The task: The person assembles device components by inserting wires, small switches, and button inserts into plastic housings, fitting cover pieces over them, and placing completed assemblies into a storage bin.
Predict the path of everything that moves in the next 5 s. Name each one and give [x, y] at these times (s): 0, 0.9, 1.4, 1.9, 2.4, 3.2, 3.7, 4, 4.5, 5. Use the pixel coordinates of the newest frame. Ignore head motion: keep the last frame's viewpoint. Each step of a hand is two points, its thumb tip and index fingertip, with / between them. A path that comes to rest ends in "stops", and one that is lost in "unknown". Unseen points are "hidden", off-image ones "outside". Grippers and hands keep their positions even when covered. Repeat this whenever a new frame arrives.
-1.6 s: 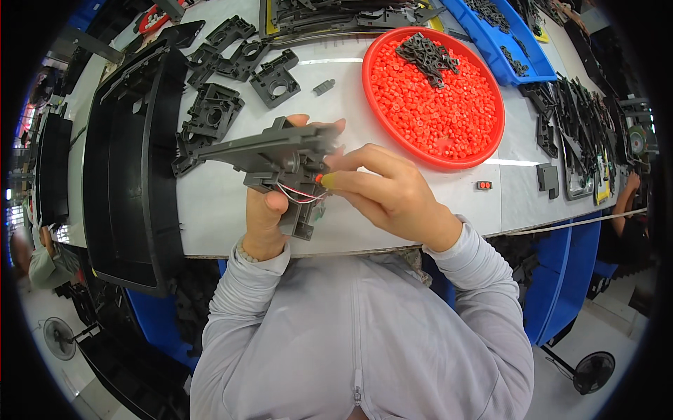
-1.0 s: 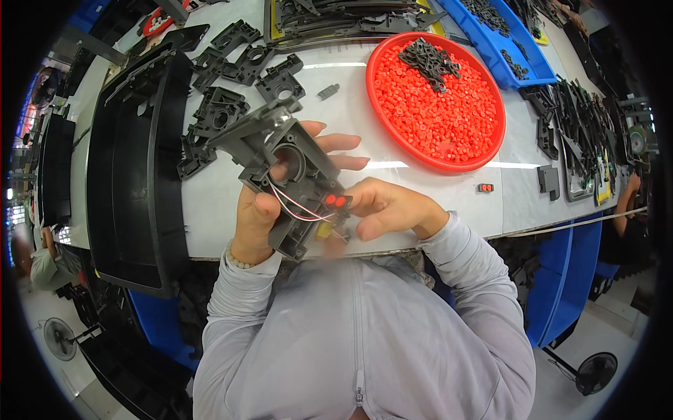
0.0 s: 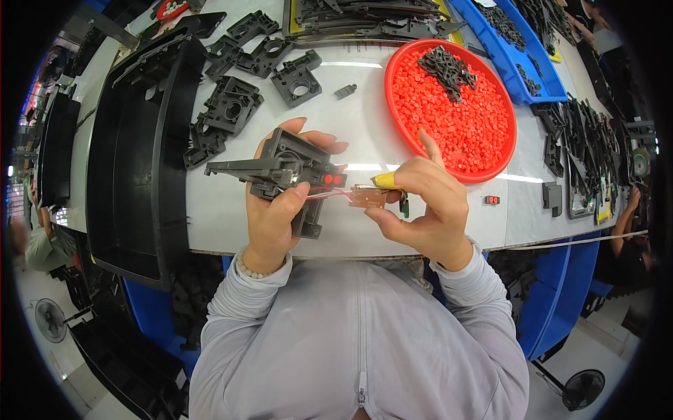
gray housing with long arm and wired parts: [292, 178] [293, 192] [298, 192] [301, 193] [302, 190] [298, 189] [307, 183] [315, 190] [315, 194] [310, 190]
left hand: [308, 184]/[300, 120] [307, 203]/[307, 123] [309, 214]/[303, 130] [315, 214]/[302, 133] [315, 208]/[304, 131] [313, 206]/[312, 131] [300, 212]/[326, 128] [289, 221]/[340, 147] [273, 195]/[350, 157] [265, 177]/[338, 141]
right hand: [372, 206]/[382, 183] [357, 196]/[359, 182] [354, 194]/[353, 177] [346, 193]/[349, 177] [353, 193]/[357, 175] [395, 155]/[390, 131] [347, 247]/[330, 211] [322, 208]/[330, 172] [337, 190]/[336, 173] [325, 190]/[324, 179]

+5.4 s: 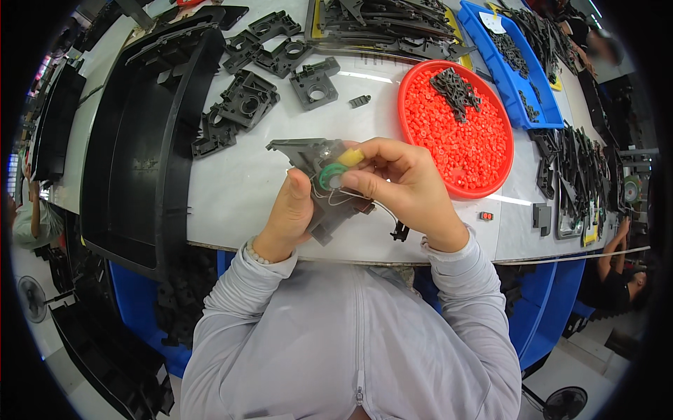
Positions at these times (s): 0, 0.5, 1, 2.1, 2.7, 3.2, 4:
gray housing with long arm and wired parts: [326, 189] [325, 185] [324, 184] [314, 175] [301, 168] [309, 174] [316, 190]
left hand: [279, 170]/[352, 148] [297, 185]/[353, 148] [310, 191]/[348, 144] [319, 157]/[329, 133] [310, 153]/[314, 125] [309, 157]/[312, 125] [321, 176]/[315, 132]
right hand: [344, 181]/[341, 169] [339, 178]/[346, 167] [339, 180]/[347, 169] [350, 193]/[346, 183] [356, 194]/[342, 174] [397, 175]/[393, 175] [352, 197]/[348, 214]

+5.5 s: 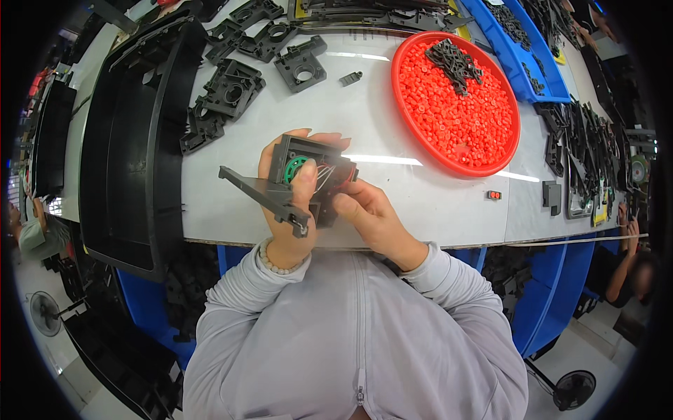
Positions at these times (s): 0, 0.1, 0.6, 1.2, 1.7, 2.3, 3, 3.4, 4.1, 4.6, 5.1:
gray housing with long arm and wired parts: [308, 178] [306, 176] [313, 175] [311, 168] [316, 160] [321, 168] [307, 178] [309, 176] [317, 183] [316, 180] [305, 171]
flat gray cover plate: [554, 154] [554, 154] [554, 154] [554, 154] [555, 155] [548, 158] [382, 189] [377, 179] [341, 190] [328, 182] [317, 171]
left hand: [305, 159]/[305, 129] [302, 160]/[302, 130] [310, 156]/[309, 127] [314, 147]/[311, 121] [313, 136]/[321, 116] [317, 144]/[325, 124] [299, 160]/[310, 133] [303, 162]/[309, 130] [273, 226]/[329, 132] [282, 211]/[322, 130] [259, 172]/[309, 127]
right hand: [337, 199]/[316, 178] [335, 198]/[326, 173] [351, 179]/[354, 160] [357, 183]/[348, 166] [555, 166]/[566, 165] [560, 161]/[548, 154] [399, 190]/[409, 157] [383, 188]/[387, 147] [356, 211]/[346, 157] [345, 225]/[353, 148] [330, 230]/[352, 146]

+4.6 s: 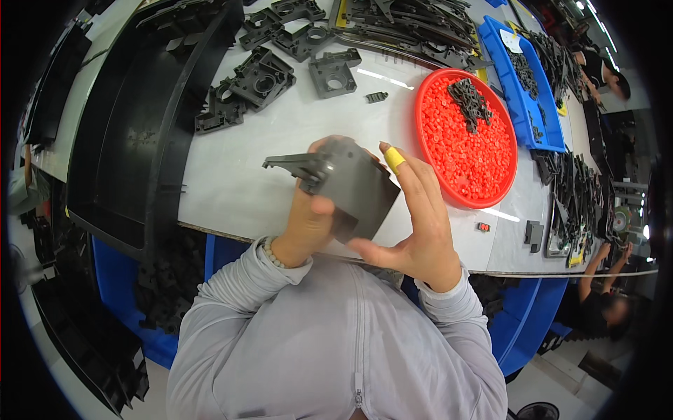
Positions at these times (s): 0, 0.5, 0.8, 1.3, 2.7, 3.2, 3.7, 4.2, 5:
gray housing with long arm and wired parts: [339, 187] [321, 176] [314, 174] [310, 170] [95, 86] [139, 34] [152, 34] [158, 35] [158, 35]
flat gray cover plate: [357, 191] [359, 179] [357, 183] [359, 180] [104, 85] hidden hidden hidden hidden
left hand: [313, 211]/[346, 140] [293, 169]/[336, 135] [281, 154]/[334, 138] [283, 148]/[333, 133] [92, 81]/[92, 77] [152, 31]/[141, 29] [160, 33]/[147, 31] [112, 101]/[113, 58] [272, 116]/[256, 83]
right hand: [357, 234]/[384, 164] [341, 237]/[383, 161] [335, 236]/[379, 159] [333, 240]/[378, 153] unknown

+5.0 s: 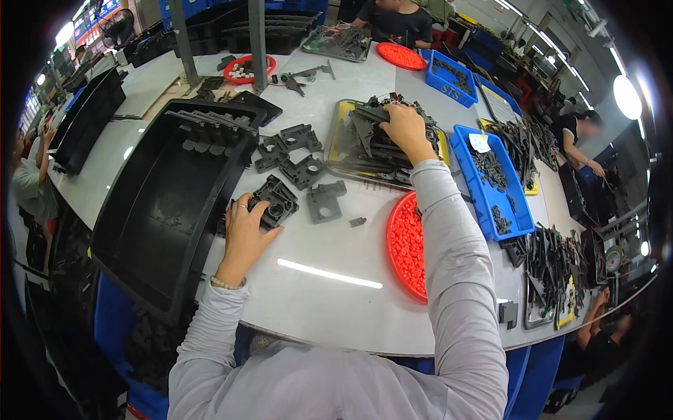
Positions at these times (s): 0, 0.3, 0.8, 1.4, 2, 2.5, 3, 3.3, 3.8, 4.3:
gray housing with round hole: [271, 203] [274, 207] [301, 258] [306, 265] [320, 278] [303, 268] [333, 286] [340, 290] [337, 281] [342, 279]
long gray arm with wired parts: [376, 115] [383, 114] [462, 50] [460, 187] [361, 265] [358, 272] [340, 288] [340, 288] [335, 282] [348, 281]
left hand: [276, 230]/[266, 201] [273, 231]/[267, 210] [292, 280]/[296, 263] [311, 291]/[290, 246] [319, 301]/[317, 241] [264, 248]/[313, 240] [354, 321]/[349, 269] [362, 321]/[352, 278] [361, 307]/[352, 277] [363, 300]/[350, 261]
right hand: [382, 125]/[387, 112] [393, 118]/[395, 105] [470, 56]/[464, 62] [481, 201]/[468, 192] [373, 280]/[372, 268] [375, 284]/[372, 273] [360, 302]/[362, 286] [359, 303]/[362, 287] [384, 290]/[379, 270] [437, 230]/[441, 223]

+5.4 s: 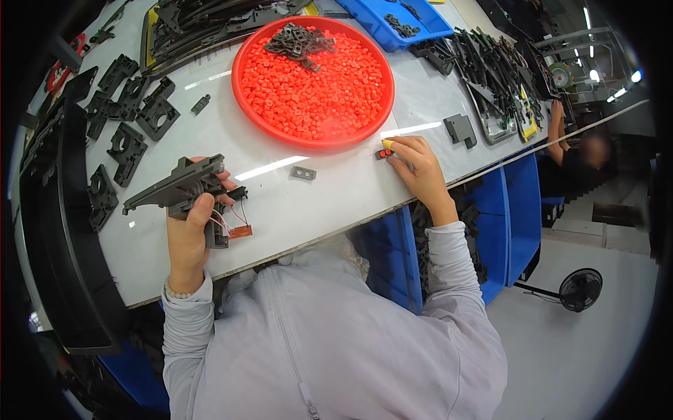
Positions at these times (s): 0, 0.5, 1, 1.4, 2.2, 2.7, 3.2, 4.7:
gray housing with round hole: [200, 202] [184, 208] [177, 218] [183, 216] [163, 217] [168, 215] [158, 212] [156, 225]
long gray arm with wired parts: [177, 186] [180, 231] [166, 237] [180, 229] [142, 219] [145, 222] [137, 216] [140, 251]
small insert with two red buttons: [385, 153] [307, 182] [218, 201] [214, 203] [197, 208] [201, 207] [188, 199] hidden
left hand: [208, 191]/[207, 159] [213, 247]/[195, 151] [180, 275]/[186, 159] [205, 266]/[200, 164] [148, 261]/[181, 150] [183, 217]/[176, 158] [171, 207]/[161, 158] [159, 234]/[160, 171]
right hand: [393, 157]/[390, 146] [328, 183]/[319, 172] [254, 214]/[238, 200] [244, 223]/[236, 204] [235, 251]/[209, 209] [215, 229]/[225, 255] [235, 251]/[227, 220] [218, 207]/[209, 181]

